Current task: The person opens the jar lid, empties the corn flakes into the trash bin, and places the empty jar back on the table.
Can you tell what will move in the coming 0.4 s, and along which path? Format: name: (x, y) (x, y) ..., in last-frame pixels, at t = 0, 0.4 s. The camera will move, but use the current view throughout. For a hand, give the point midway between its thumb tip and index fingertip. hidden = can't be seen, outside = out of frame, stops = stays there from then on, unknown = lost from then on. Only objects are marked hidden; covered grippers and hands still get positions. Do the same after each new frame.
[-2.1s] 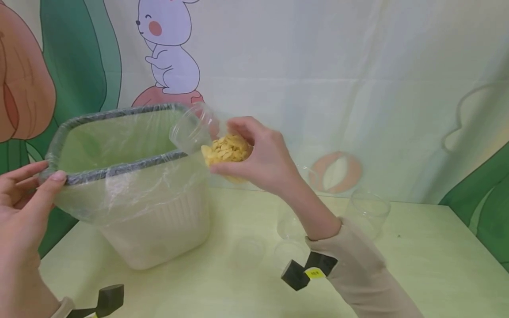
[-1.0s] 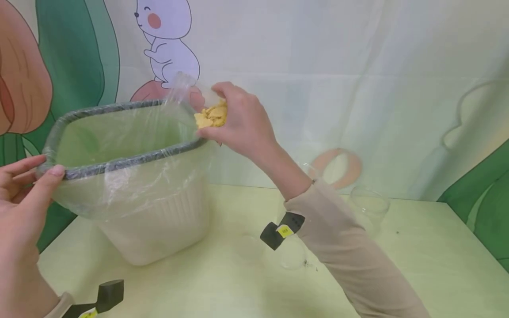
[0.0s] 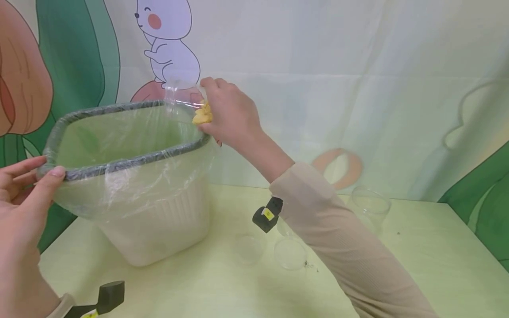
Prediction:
clear plastic jar: (194, 104) (181, 112)
yellow corn flakes: (203, 115) (182, 123)

